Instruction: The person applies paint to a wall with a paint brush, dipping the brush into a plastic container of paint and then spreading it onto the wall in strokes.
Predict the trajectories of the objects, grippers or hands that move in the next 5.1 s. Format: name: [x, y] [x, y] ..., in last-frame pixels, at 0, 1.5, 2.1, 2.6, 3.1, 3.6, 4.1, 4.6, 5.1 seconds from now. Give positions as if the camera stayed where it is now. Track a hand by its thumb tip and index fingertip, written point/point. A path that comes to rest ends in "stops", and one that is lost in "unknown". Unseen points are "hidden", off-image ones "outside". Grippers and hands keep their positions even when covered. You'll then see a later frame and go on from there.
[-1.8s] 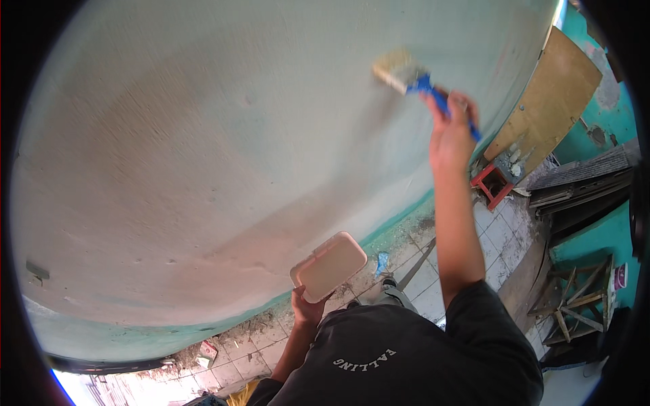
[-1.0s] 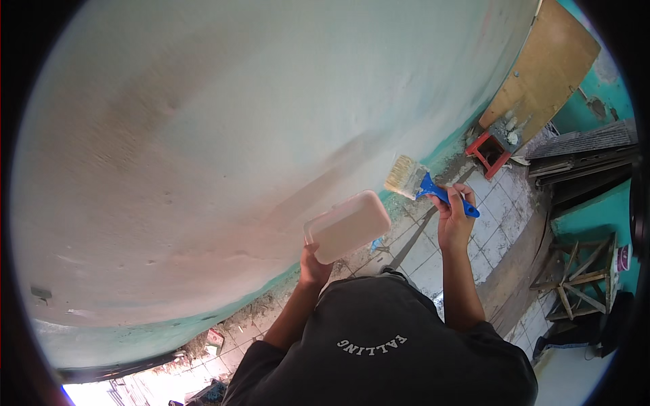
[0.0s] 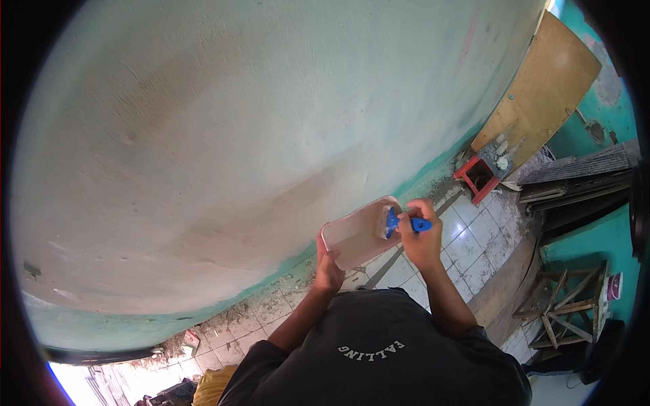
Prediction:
paint brush with blue handle: [393, 222] [354, 229] outside hidden [200, 41] hidden [256, 130] hidden [246, 27]
rectangular plastic paint container: [361, 233] [303, 242] [289, 249] [277, 245] [278, 248] [278, 249] [280, 250] [281, 253] [272, 254]
left hand: [338, 251]/[334, 224] [280, 253]/[282, 233] [265, 256]/[276, 243] [257, 249]/[268, 236] [250, 251]/[266, 238] [246, 252]/[260, 239] [249, 252]/[267, 240] [249, 256]/[264, 242] [245, 261]/[257, 245]
right hand: [403, 217]/[408, 208] [377, 227]/[383, 224] outside unknown

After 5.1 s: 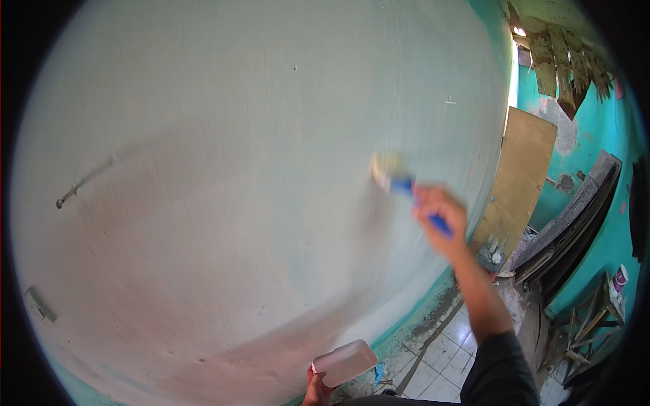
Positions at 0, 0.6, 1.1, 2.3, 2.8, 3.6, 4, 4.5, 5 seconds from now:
paint brush with blue handle: [404, 187] [403, 174] [383, 303] [372, 316] [407, 225] [410, 164] [469, 17] [422, 150] [394, 242]
left hand: [320, 371]/[325, 358] [327, 371]/[325, 358] [320, 375]/[318, 363] [322, 378]/[318, 367] [318, 376]/[315, 364] [318, 376]/[314, 364] [315, 369]/[318, 361] [314, 372]/[326, 367] [328, 374]/[337, 367]
right hand: [417, 211]/[422, 213] [421, 188]/[424, 188] [387, 315]/[389, 314] [379, 320]/[379, 319] [413, 247]/[418, 250] [425, 166]/[426, 159] [441, 10]/[446, 4] [432, 171]/[438, 172] [409, 247]/[410, 246]

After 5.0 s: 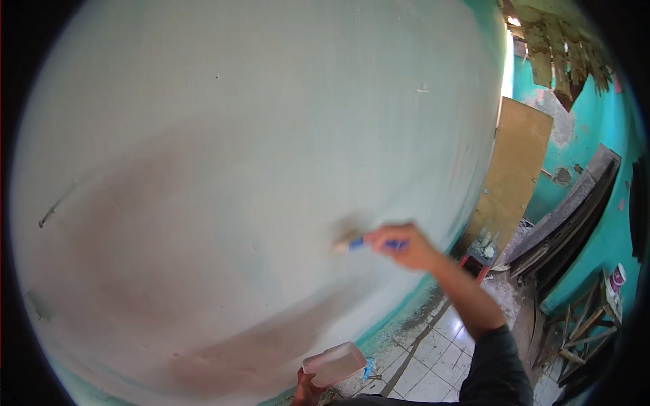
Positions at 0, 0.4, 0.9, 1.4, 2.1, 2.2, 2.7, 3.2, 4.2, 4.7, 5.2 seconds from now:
paint brush with blue handle: [361, 243] outside [339, 155] outside [326, 217] [322, 152] outside [342, 310] [353, 312] [360, 236] [361, 240]
rectangular plastic paint container: [334, 364] [335, 364] [345, 363] [342, 355] [332, 356] [334, 355] [327, 363] [323, 371] [299, 384] [297, 384] [287, 384]
left hand: [307, 371]/[317, 363] [311, 374]/[319, 362] [320, 370]/[318, 359] [324, 372]/[318, 363] [311, 365]/[306, 355] [309, 364]/[305, 353] [303, 371]/[302, 361] [302, 380]/[299, 367] [276, 391]/[278, 377] [274, 393]/[275, 378] [265, 392]/[268, 379]
right hand: [377, 247]/[378, 247] outside [362, 174]/[361, 168] outside [351, 212]/[349, 211] [347, 153]/[348, 149] [345, 4]/[350, 0] [360, 319]/[356, 317] [362, 313]/[367, 315] [373, 248]/[382, 253] [376, 234]/[383, 238]

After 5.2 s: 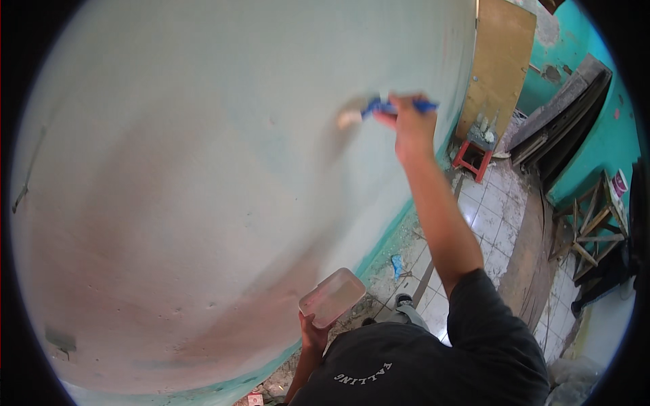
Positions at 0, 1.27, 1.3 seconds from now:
paint brush with blue handle: [377, 108] [386, 133] [388, 156]
right hand: [393, 98]/[400, 102] [402, 118]/[406, 120] [400, 150]/[404, 152]

